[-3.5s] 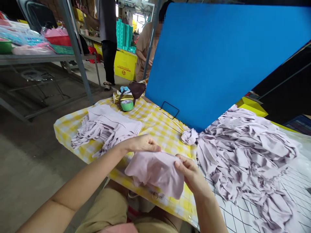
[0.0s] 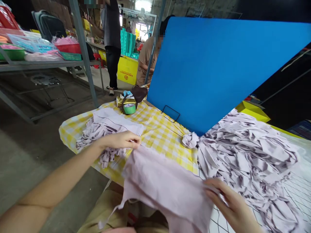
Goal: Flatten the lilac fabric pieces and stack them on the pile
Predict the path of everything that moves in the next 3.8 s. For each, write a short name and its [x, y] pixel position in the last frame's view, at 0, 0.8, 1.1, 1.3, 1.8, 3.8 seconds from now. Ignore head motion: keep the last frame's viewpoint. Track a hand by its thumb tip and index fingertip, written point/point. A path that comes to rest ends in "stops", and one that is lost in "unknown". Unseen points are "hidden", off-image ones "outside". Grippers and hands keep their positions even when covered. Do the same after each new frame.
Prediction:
lilac fabric top with straps: [166, 188] [165, 163] stops
left hand: [139, 149]/[133, 152] [146, 143]/[153, 136] [146, 151]/[150, 146] [144, 151]/[146, 143] [146, 141]/[147, 139] [149, 146]/[152, 138]

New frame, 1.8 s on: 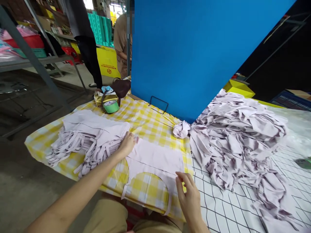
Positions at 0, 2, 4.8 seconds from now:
left hand: [134, 140]/[135, 138] [138, 145]/[140, 136] [191, 220]/[201, 201]

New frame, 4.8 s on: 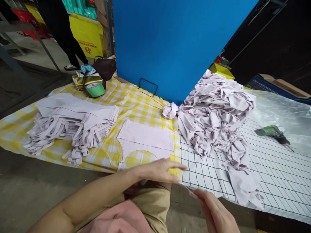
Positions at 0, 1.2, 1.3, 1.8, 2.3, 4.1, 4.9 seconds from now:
lilac fabric top with straps: [146, 139] [146, 138] [146, 136] [145, 133] [145, 133] [148, 138] [145, 139]
left hand: [179, 179]/[186, 165] [161, 153]/[160, 152] [156, 149]/[157, 146] [157, 144]/[157, 145] [158, 143]/[157, 144] [134, 143]/[142, 140] [122, 159]/[131, 154]

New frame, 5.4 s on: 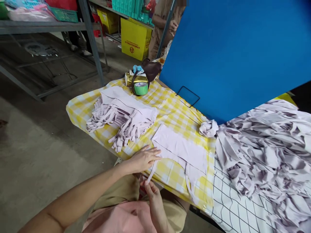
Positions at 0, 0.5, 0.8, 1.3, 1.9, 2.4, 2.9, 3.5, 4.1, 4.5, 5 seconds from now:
lilac fabric top with straps: [180, 150] [180, 149] [184, 150] [187, 150] [188, 150] [187, 150] [187, 149] [185, 149] [183, 149] stops
left hand: [153, 161]/[162, 159] [153, 161]/[162, 159] [158, 175]/[171, 174] [163, 182]/[169, 183] [163, 178]/[162, 172] [167, 164]/[165, 160] [172, 157]/[175, 160] [167, 156]/[167, 159] [167, 148]/[169, 148] [169, 145]/[169, 147] [171, 146]/[168, 147]

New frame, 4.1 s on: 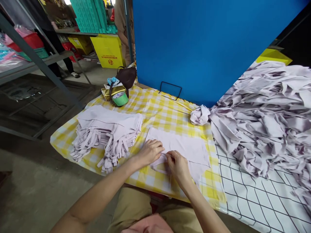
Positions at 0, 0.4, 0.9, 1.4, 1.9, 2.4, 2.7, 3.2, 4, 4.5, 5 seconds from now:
left hand: [161, 153]/[164, 152] [162, 149]/[164, 150] [165, 149]/[163, 150] [163, 147]/[162, 149] [155, 151]/[163, 151] [153, 155]/[164, 151] [154, 161]/[164, 150] [181, 167]/[190, 160] [151, 131]/[146, 129] [152, 134]/[150, 131] [156, 134]/[156, 133]
right hand: [169, 155]/[165, 157] [168, 150]/[166, 154] [170, 149]/[167, 152] [165, 147]/[162, 150] [165, 189]/[164, 178] [155, 202]/[150, 188] [156, 205]/[150, 192] [201, 199]/[201, 200] [202, 145]/[205, 148] unknown

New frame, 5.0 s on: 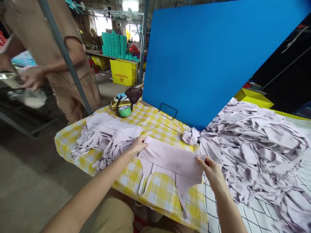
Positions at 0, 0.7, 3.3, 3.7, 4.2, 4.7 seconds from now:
lilac fabric top with straps: [171, 162] [151, 117] [112, 126] stops
lilac fabric top with straps: hidden hidden [160, 191] [164, 162] [159, 162] [162, 166]
left hand: [150, 145]/[151, 144] [114, 97]/[116, 97] [166, 177]/[167, 175] [151, 154]/[151, 144] [151, 168]/[152, 171] [152, 168]/[149, 173]
right hand: [197, 156]/[198, 163] [192, 112]/[190, 116] [152, 204]/[149, 206] [189, 160]/[189, 165] [172, 165]/[169, 167] [199, 167]/[199, 170]

